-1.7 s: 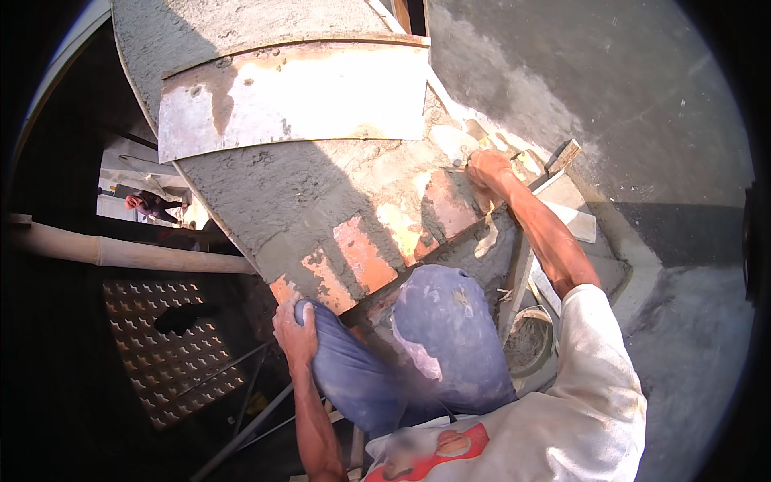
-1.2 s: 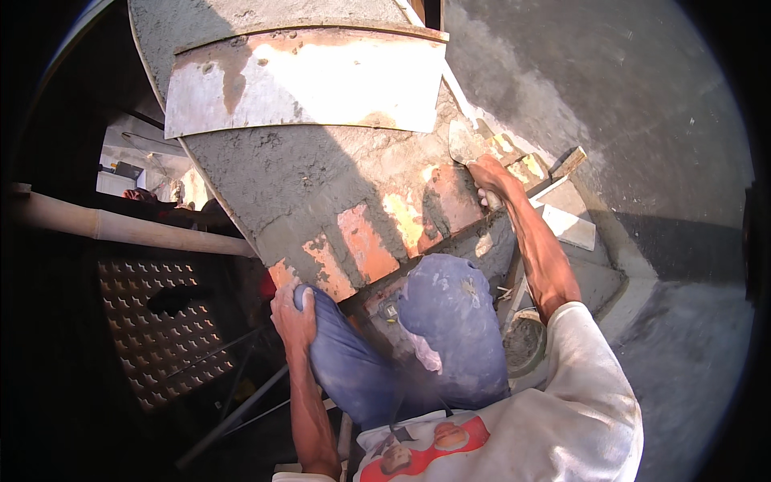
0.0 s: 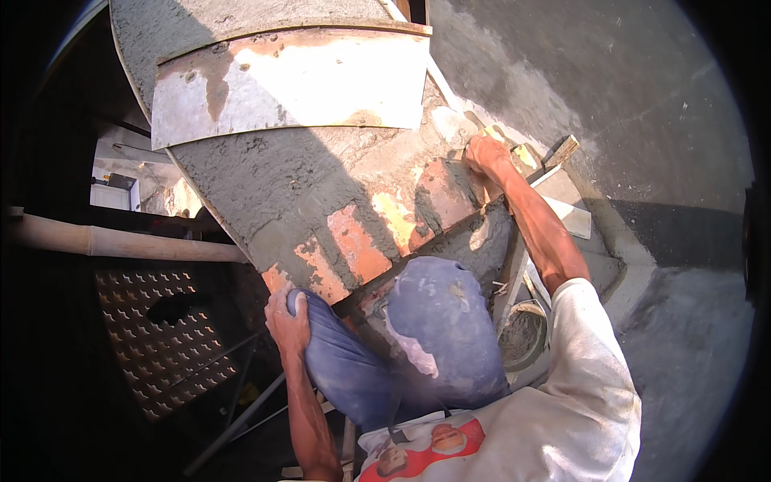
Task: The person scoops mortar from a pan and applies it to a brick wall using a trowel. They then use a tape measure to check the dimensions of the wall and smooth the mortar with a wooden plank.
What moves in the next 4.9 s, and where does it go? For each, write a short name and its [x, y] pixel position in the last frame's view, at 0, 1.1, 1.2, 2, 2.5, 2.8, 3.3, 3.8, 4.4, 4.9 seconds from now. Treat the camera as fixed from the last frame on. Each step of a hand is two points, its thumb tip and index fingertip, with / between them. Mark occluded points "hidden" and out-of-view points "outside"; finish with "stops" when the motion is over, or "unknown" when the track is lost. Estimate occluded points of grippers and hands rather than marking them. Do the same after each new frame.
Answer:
metal trowel with wooden handle: [454, 130] [553, 355] hidden hidden hidden hidden hidden hidden hidden hidden
yellow and black tape measure: [386, 307] [386, 307] [386, 307] [386, 307] [392, 310] [383, 326] [388, 326] [370, 327] [334, 349] [311, 343]
left hand: [301, 296]/[289, 286] [298, 299]/[287, 286] [291, 307]/[285, 294] [371, 339]/[376, 339] [391, 342]/[379, 327] [405, 344]/[372, 313] [374, 342]/[333, 336] [349, 339]/[336, 326] [319, 350]/[340, 330] [296, 345]/[305, 323]
right hand: [474, 152]/[476, 151] [547, 357]/[552, 352] [536, 353]/[538, 342] [423, 303]/[414, 292] [411, 318]/[387, 305] [387, 329]/[374, 313] [385, 325]/[387, 319] [368, 339]/[373, 325] [345, 324]/[322, 327] [302, 280]/[281, 284]

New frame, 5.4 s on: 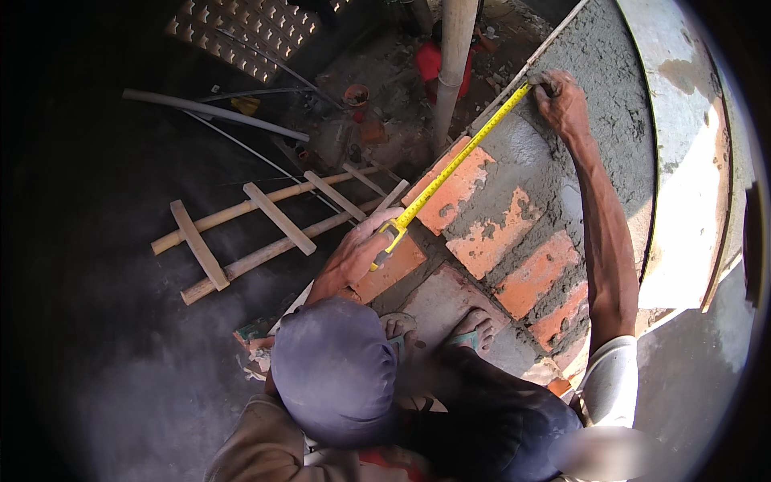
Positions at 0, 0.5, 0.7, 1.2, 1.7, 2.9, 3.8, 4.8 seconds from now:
yellow and black tape measure: [384, 243] [372, 251] [370, 251] [376, 248] [370, 254] [368, 251] [371, 246] [385, 300]
left hand: [386, 237]/[399, 215] [373, 245]/[385, 226] [372, 244]/[384, 227] [375, 241]/[384, 223] [366, 251]/[377, 231] [365, 249]/[372, 228] [369, 252]/[377, 231] [388, 300]/[397, 292]
right hand: [542, 89]/[538, 78] [531, 100]/[527, 92] [527, 101]/[522, 90] [530, 104]/[526, 88] [519, 104]/[512, 88] [521, 114]/[524, 102] [520, 108]/[521, 94] [577, 255]/[594, 233]

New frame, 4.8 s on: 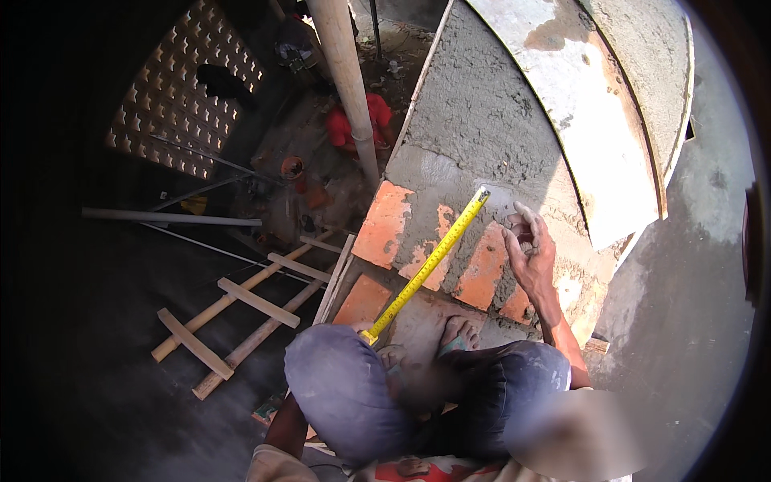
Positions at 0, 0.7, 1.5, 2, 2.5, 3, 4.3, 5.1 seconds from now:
yellow and black tape measure: [366, 339] [389, 283] [345, 307] [339, 309] [346, 306] [344, 308] [335, 312] [529, 315]
left hand: [368, 338]/[374, 329] [408, 249]/[411, 260] [351, 290]/[354, 300] [349, 286]/[352, 295] [352, 284]/[355, 295] [349, 286]/[353, 296] [346, 294]/[346, 303] [537, 287]/[527, 287]
right hand: [505, 236]/[511, 211] [471, 270]/[474, 249] [422, 145]/[417, 133] [423, 140]/[413, 132] [426, 140]/[416, 132] [422, 141]/[413, 133] [452, 152]/[446, 146] [509, 319]/[547, 290]

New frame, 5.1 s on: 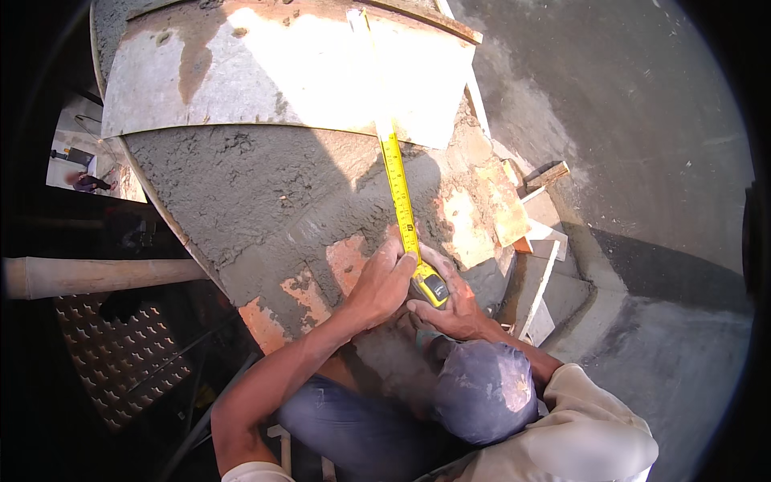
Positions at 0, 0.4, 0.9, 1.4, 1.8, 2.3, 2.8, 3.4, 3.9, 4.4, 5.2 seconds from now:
yellow and black tape measure: [430, 286] [532, 311] [537, 291] [536, 282] [535, 281] [532, 283] [534, 282] [534, 285] [532, 284] [535, 290] [475, 317]
left hand: [411, 257]/[408, 260] [470, 207]/[480, 197] [466, 159]/[474, 159] [461, 155]/[471, 156] [479, 174]/[485, 174] [474, 177]/[474, 179] [478, 171]/[484, 168] [478, 172]/[483, 169] [479, 177]/[480, 174] [506, 182]/[507, 173] [413, 306]/[420, 286]
right hand: [413, 313]/[423, 250] [519, 325]/[530, 289] [524, 315]/[529, 281] [525, 306]/[529, 271] [525, 304]/[530, 269] [525, 304]/[530, 269] [526, 304]/[530, 270] [525, 307]/[531, 271] [525, 305]/[532, 271] [528, 316]/[536, 284] [462, 336]/[465, 300]

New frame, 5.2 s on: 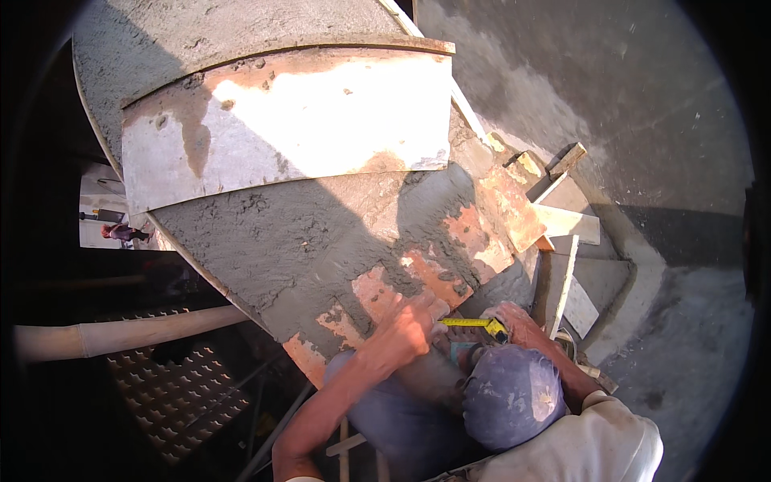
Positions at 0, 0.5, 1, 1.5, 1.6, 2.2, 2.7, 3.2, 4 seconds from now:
white plywood board with wooden batten: [289, 118] [289, 118] [289, 118] [275, 124] [277, 139] [346, 175] [400, 252] [416, 265] [418, 270]
left hand: [435, 326]/[439, 306] [104, 349]/[86, 390] [84, 324]/[77, 348] [88, 320]/[78, 354] [91, 318]/[79, 353] [85, 308]/[71, 342] [80, 306]/[66, 341] [79, 311]/[64, 342] [78, 311]/[72, 328]
right hand: [493, 344]/[493, 309] [487, 331]/[487, 303] [330, 96]/[332, 63] [282, 49]/[300, 28] [282, 55]/[297, 34] [363, 49]/[349, 32] [418, 172]/[409, 146] [420, 194]/[410, 166] [410, 203]/[405, 179]

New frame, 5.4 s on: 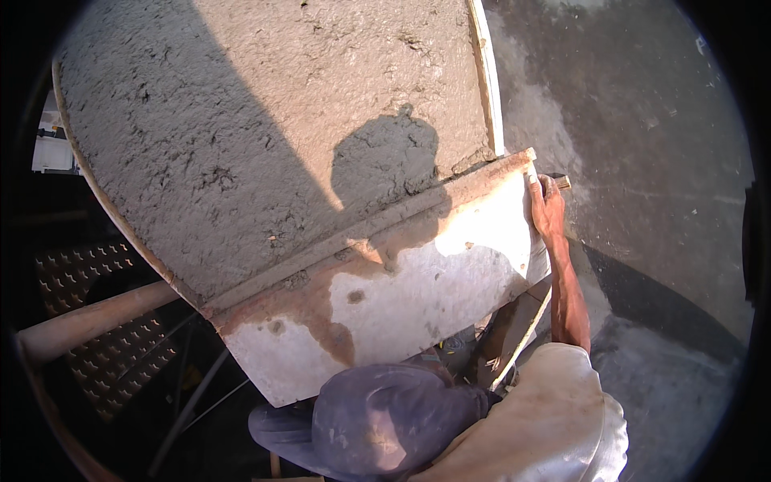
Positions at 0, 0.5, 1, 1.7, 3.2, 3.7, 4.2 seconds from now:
white plywood board with wooden batten: [385, 283] [387, 282] [371, 298] [329, 308] [386, 288] [345, 302] [346, 290]
right hand: [533, 179]/[540, 178] [531, 172]/[538, 179] [517, 177]/[537, 161] [321, 262]/[299, 243] [387, 239]/[369, 230] [385, 223]/[371, 216] [391, 210]/[376, 203]

